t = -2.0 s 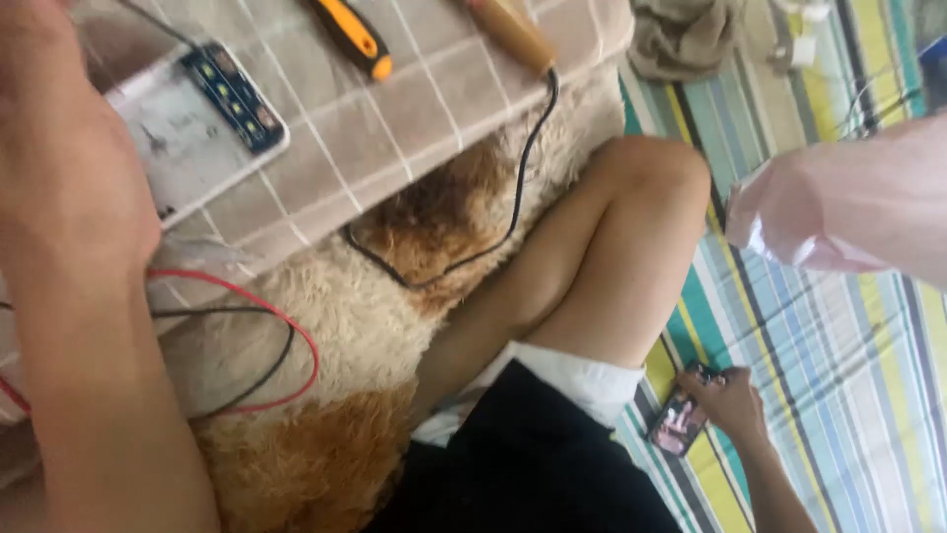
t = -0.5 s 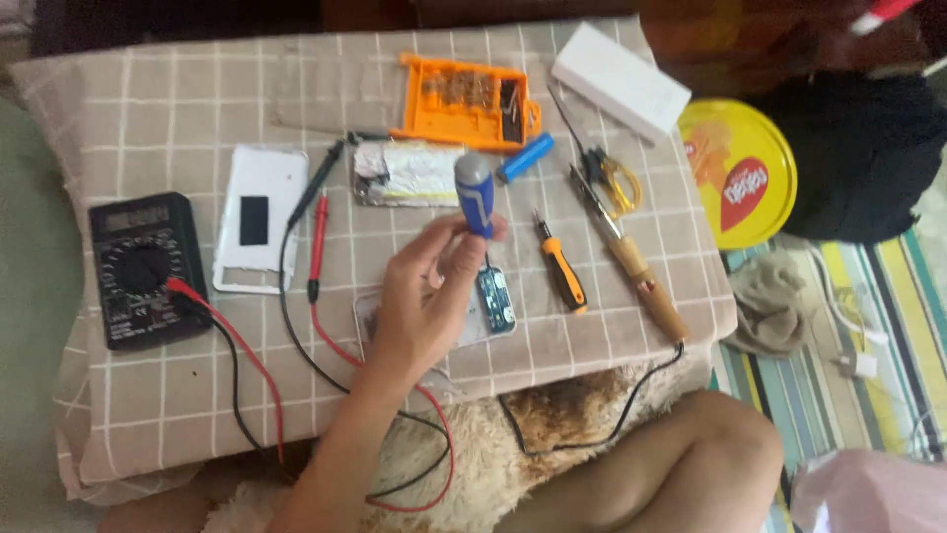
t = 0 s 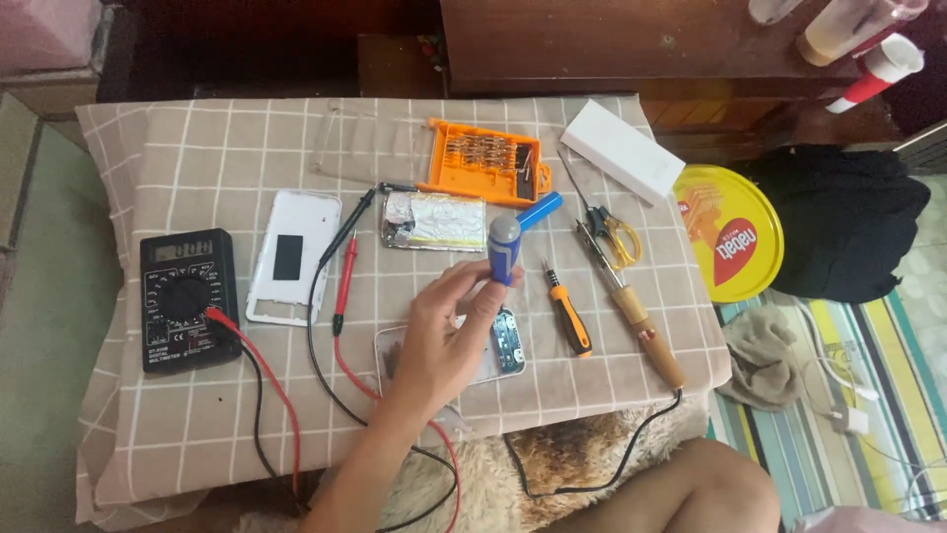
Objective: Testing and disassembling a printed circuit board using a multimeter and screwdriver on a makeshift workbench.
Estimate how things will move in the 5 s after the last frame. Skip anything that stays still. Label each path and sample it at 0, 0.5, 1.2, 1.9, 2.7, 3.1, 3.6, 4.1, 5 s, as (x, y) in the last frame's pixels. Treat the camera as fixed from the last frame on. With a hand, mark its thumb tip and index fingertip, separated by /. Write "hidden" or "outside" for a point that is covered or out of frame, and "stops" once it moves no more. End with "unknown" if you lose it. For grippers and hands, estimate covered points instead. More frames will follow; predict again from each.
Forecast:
blue-handled screwdriver: (503, 259) (520, 275) (524, 253) (522, 260) (530, 264) (529, 259) (527, 262) stops
left hand: (499, 290)/(521, 275) (515, 302)/(525, 278) (502, 303)/(513, 283) (505, 305)/(513, 288) stops

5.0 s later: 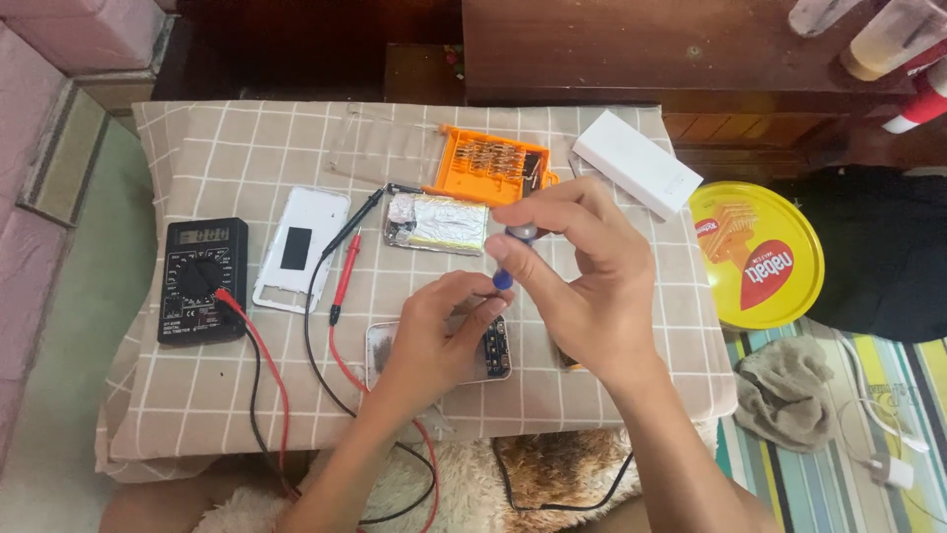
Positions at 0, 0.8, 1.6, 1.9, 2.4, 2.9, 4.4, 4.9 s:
blue-handled screwdriver: (507, 266) (498, 257) (518, 256) (513, 256) (514, 258) (557, 254) (645, 286) (609, 299)
white case with circuit board: (438, 352) (434, 349) (439, 350) (438, 353) (438, 350) (440, 347) (439, 330) (445, 319)
left hand: (496, 309)/(500, 293) (488, 302)/(494, 284) (489, 302)/(500, 287) (490, 303)/(501, 282) (493, 303)/(500, 286) (494, 293)/(502, 284) (498, 375)/(483, 350) (503, 367)/(492, 350)
right hand: (489, 253)/(497, 220) (508, 241)/(487, 201) (521, 248)/(508, 197) (486, 267)/(493, 208) (505, 257)/(512, 198) (548, 259)/(589, 189) (661, 278)/(729, 233) (625, 289)/(681, 238)

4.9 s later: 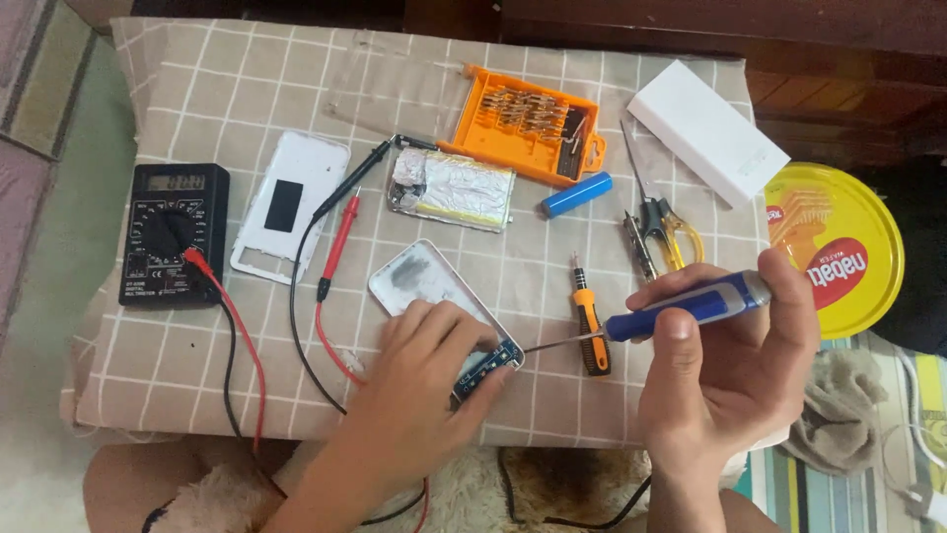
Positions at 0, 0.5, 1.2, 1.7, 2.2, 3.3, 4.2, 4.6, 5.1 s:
blue-handled screwdriver: (651, 320) (625, 317) (599, 319) (536, 334) (521, 361) (556, 356) hidden hidden hidden
white case with circuit board: (444, 314) (439, 311) (438, 312) (433, 327) (433, 334) (437, 329) (440, 312) (461, 324) (452, 320)
left hand: (507, 379)/(497, 356) (503, 373)/(497, 350) (504, 375)/(505, 336) (491, 380)/(510, 355) (472, 384)/(503, 362) (479, 380)/(511, 362) (486, 356)/(520, 335) (497, 367)/(534, 356) (500, 353)/(530, 340)
right hand: (673, 308)/(766, 253) (643, 306)/(729, 250) (616, 322)/(662, 266) (572, 321)/(555, 276) (546, 345)/(540, 296) (530, 343)/(556, 302) outside outside unknown

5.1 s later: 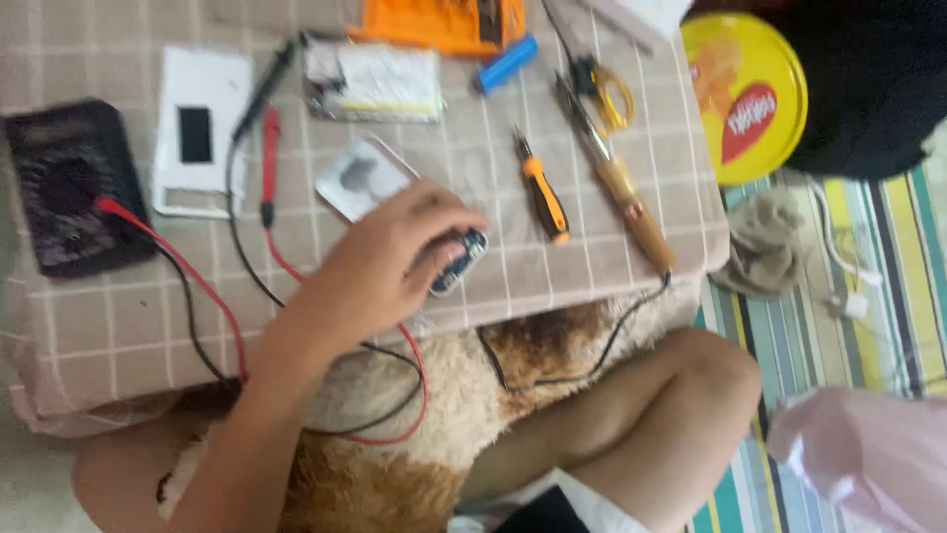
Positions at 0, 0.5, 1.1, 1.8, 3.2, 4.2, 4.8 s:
blue-handled screwdriver: hidden hidden (578, 217) (559, 209) (515, 177) (548, 206) (549, 218)
white case with circuit board: (401, 215) (392, 209) (394, 212) (395, 213) (395, 208) (399, 216) (384, 230)
left hand: (457, 240)/(484, 219) (460, 267)/(474, 219) (472, 276)/(478, 224) (472, 277)/(476, 232) (477, 276)/(474, 214) (471, 280)/(475, 229) (474, 279)/(448, 217)

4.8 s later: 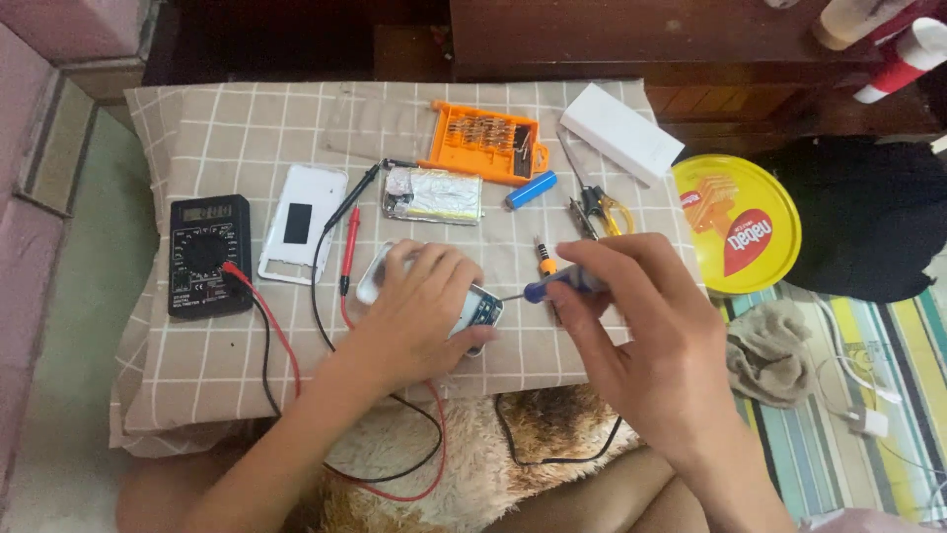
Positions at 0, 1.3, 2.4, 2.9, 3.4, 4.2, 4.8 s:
blue-handled screwdriver: (553, 286) (514, 355) (518, 344) (521, 341) (522, 340) (525, 340) (530, 351)
left hand: (497, 339)/(480, 288) (482, 273)/(468, 246) (488, 277)/(471, 273) (489, 278)/(469, 275) stops
right hand: (555, 299)/(568, 253) (501, 371)/(499, 326) (514, 366)/(510, 329) (519, 364)/(513, 328) (519, 362)/(512, 328) (528, 361)/(521, 323) (522, 371)/(517, 327)

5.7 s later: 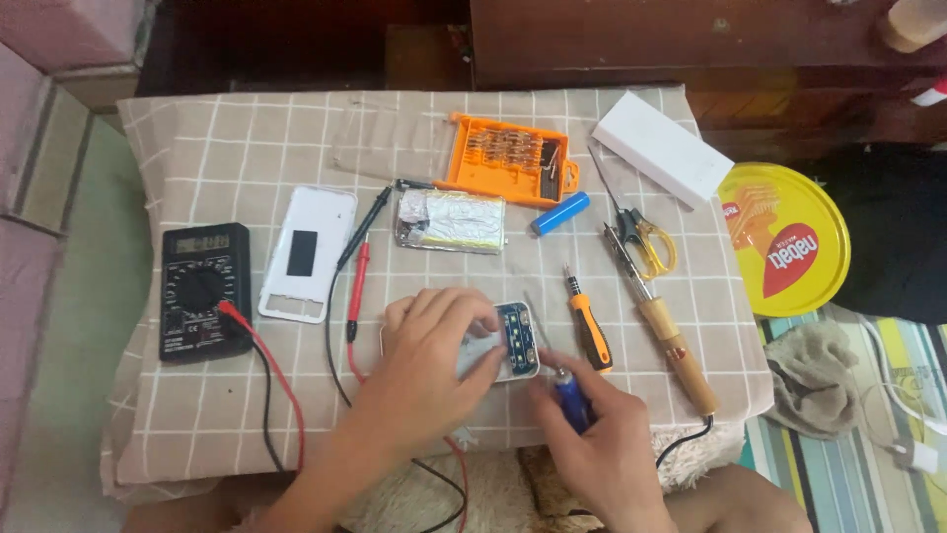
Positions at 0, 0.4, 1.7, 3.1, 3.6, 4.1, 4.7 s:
blue-handled screwdriver: (567, 391) (563, 394) (569, 400) hidden (568, 446) (546, 429) (558, 435)
left hand: (496, 357)/(494, 332) (500, 370)/(505, 348) (510, 389)/(504, 390) (501, 416)/(485, 327) (508, 342)/(502, 300) (509, 344)/(509, 307) (507, 345)/(509, 314)
right hand: (536, 399)/(539, 362) (540, 411)/(536, 372) (546, 406)/(536, 394) unknown

